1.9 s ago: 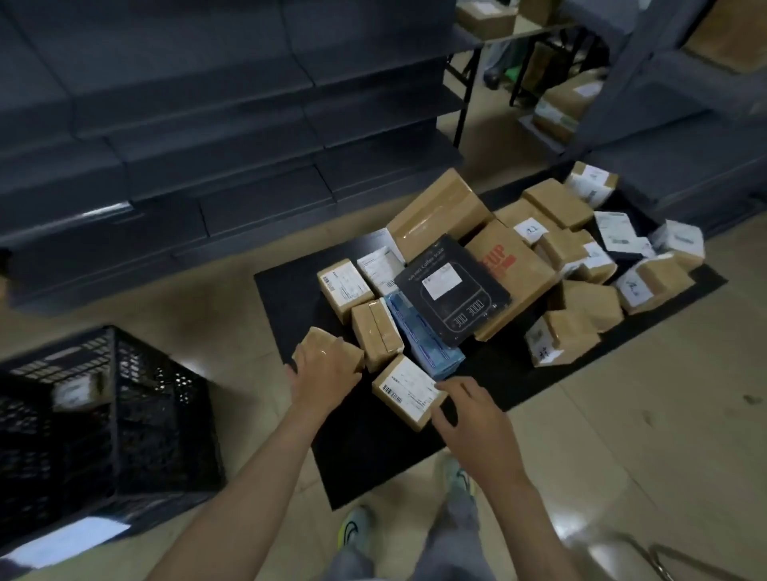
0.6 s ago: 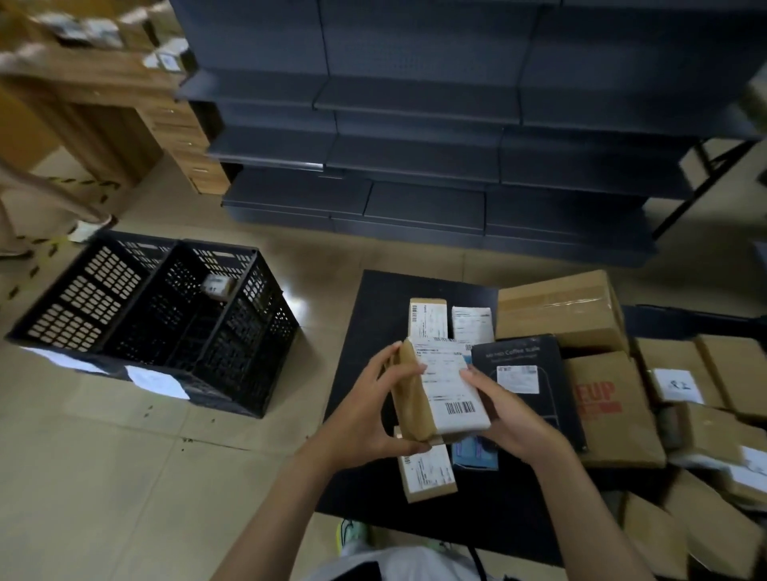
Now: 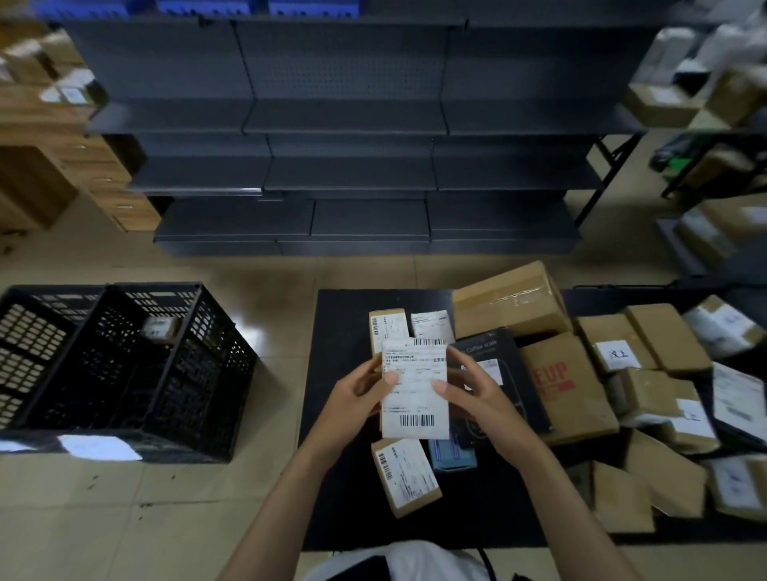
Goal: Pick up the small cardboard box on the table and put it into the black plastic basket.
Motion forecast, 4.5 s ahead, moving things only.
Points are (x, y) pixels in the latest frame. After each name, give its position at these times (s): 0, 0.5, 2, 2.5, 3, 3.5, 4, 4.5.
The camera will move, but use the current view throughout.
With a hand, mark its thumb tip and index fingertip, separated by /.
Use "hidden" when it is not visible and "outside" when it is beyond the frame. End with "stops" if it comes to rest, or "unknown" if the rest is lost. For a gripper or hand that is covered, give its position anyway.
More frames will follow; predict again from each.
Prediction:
small cardboard box with long white label: (415, 388) (402, 397) (391, 405) (390, 413) (389, 425) (377, 419) (361, 419) (359, 433)
left hand: (396, 377)/(392, 353) (378, 403)/(373, 363) (361, 395)/(361, 383) (361, 407)/(363, 388) (360, 423)/(359, 392) (345, 417)/(355, 398) (328, 418)/(329, 394) (331, 433)/(332, 405)
right hand: (434, 386)/(442, 345) (427, 410)/(431, 349) (417, 407)/(413, 376) (415, 416)/(413, 385) (411, 439)/(418, 386) (392, 435)/(413, 380) (375, 446)/(397, 378) (377, 452)/(397, 392)

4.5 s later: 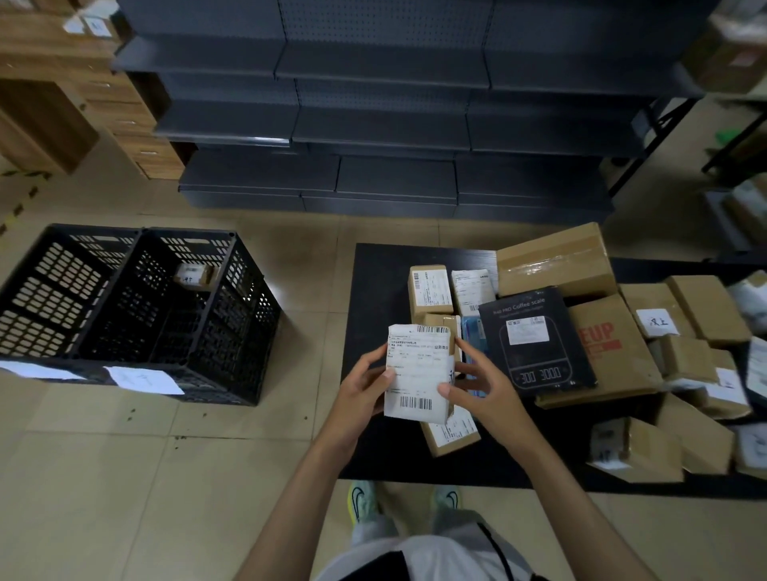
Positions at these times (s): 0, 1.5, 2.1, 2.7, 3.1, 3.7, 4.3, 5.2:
small cardboard box with long white label: (419, 373) (94, 480) outside (71, 282) (161, 291) (224, 302) (229, 304) (221, 302)
left hand: (394, 371)/(393, 346) (81, 533)/(72, 513) outside (54, 299)/(53, 293) (149, 299)/(150, 295) (213, 311)/(214, 304) (224, 306)/(222, 302) (84, 280)/(100, 264)
right hand: (439, 389)/(456, 338) (157, 441)/(171, 404) (90, 334)/(106, 317) (124, 275)/(142, 275) (185, 290)/(191, 282) (212, 290)/(222, 273) (213, 289)/(222, 272) (133, 286)/(141, 276)

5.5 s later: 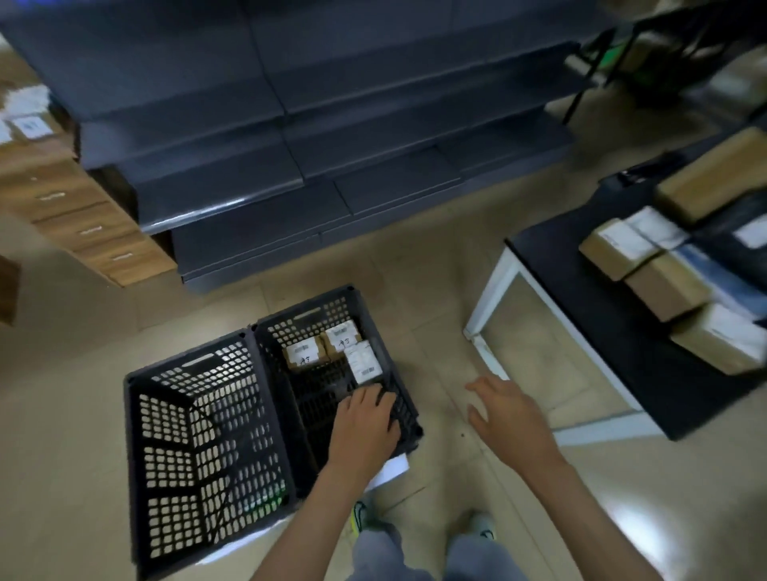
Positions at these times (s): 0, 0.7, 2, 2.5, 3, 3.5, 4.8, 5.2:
small cardboard box with handwritten label: (723, 339) (723, 339) (727, 333) (706, 336) (690, 351) outside outside outside
left hand: (398, 413)/(395, 388) (723, 481)/(709, 452) outside/(753, 316) outside/(743, 321) (758, 369)/(722, 340) outside outside outside
right hand: (476, 417)/(472, 397) outside outside outside outside outside outside outside

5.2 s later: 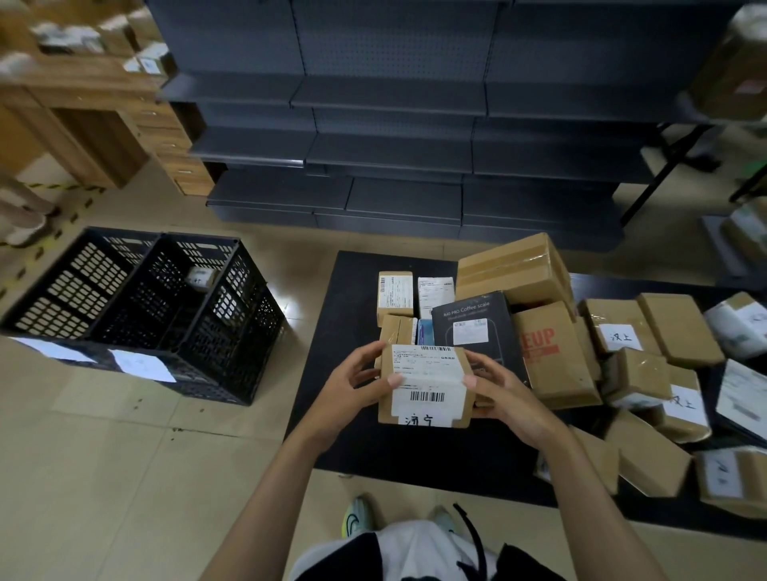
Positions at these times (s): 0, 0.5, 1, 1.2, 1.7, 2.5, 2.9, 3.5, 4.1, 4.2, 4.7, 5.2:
small cardboard box with handwritten label: (425, 386) (422, 387) (417, 384) (415, 385) (407, 380) (431, 372) (443, 385) (471, 424) (323, 443) (281, 449) (31, 520) outside
left hand: (400, 377)/(390, 340) (391, 373)/(386, 348) (382, 367)/(382, 356) (381, 366)/(382, 355) (376, 376)/(374, 347) (393, 382)/(389, 347) (410, 390)/(403, 355) (439, 424)/(428, 387) (287, 453)/(272, 428) (243, 463)/(227, 439) outside outside
right hand: (462, 382)/(455, 352) (457, 387)/(454, 352) (454, 373)/(446, 361) (451, 374)/(445, 361) (439, 417)/(447, 355) (461, 420)/(472, 351) (473, 424)/(482, 360) (506, 414)/(497, 397) (405, 429)/(403, 403) (372, 434)/(371, 409) (161, 445)/(160, 425) (93, 373)/(97, 361)

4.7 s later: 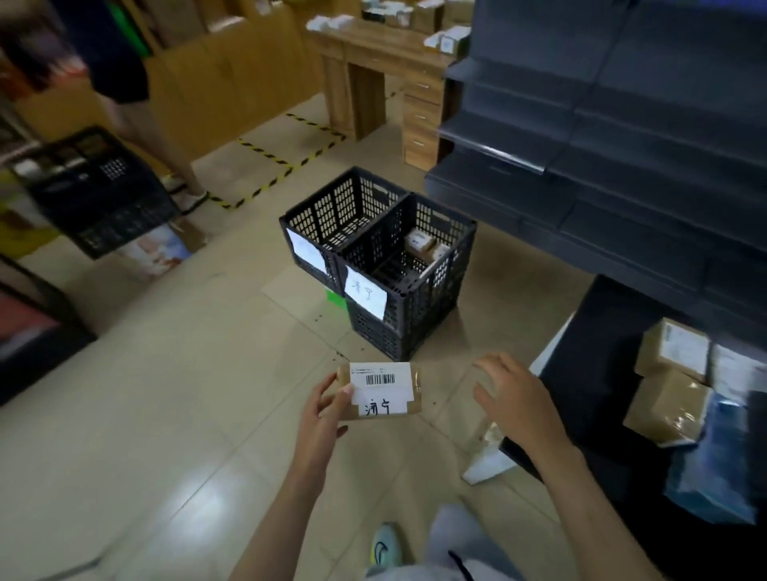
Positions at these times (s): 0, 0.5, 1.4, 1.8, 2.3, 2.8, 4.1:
small cardboard box with handwritten label: (380, 389) (344, 294) (377, 211) (405, 226) (415, 253) stops
left hand: (349, 386)/(337, 371) (318, 289)/(312, 283) (368, 201)/(361, 205) (401, 215)/(393, 222) (411, 245)/(404, 248) (418, 256)/(415, 253) (421, 250)/(421, 246)
right hand: (479, 385)/(476, 367) (409, 293)/(408, 283) (413, 222)/(415, 220) (435, 239)/(439, 232) (440, 253)/(454, 239) (439, 254)/(452, 242) (415, 272)/(428, 257)

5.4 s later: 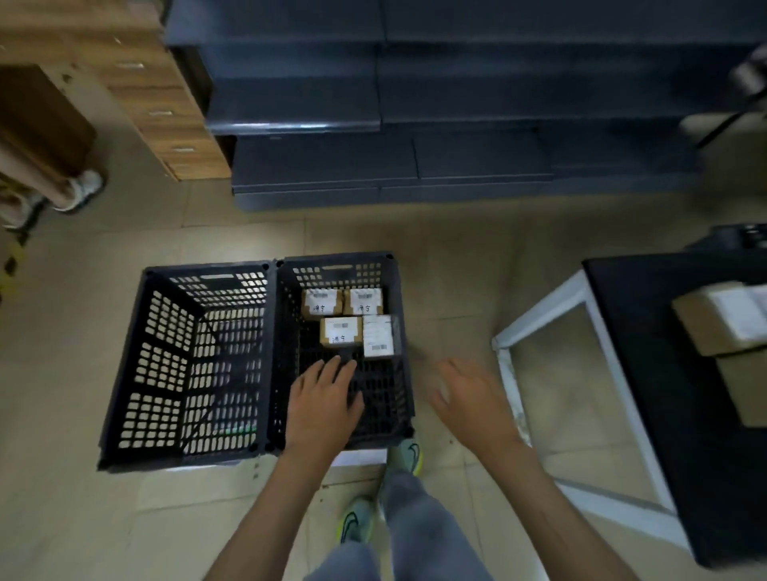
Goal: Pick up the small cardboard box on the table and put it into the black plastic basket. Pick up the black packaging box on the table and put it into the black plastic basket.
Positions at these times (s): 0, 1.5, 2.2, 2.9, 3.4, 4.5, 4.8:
left hand: (361, 390)/(350, 358) outside outside outside outside outside outside
right hand: (443, 388)/(441, 382) outside outside outside outside outside outside

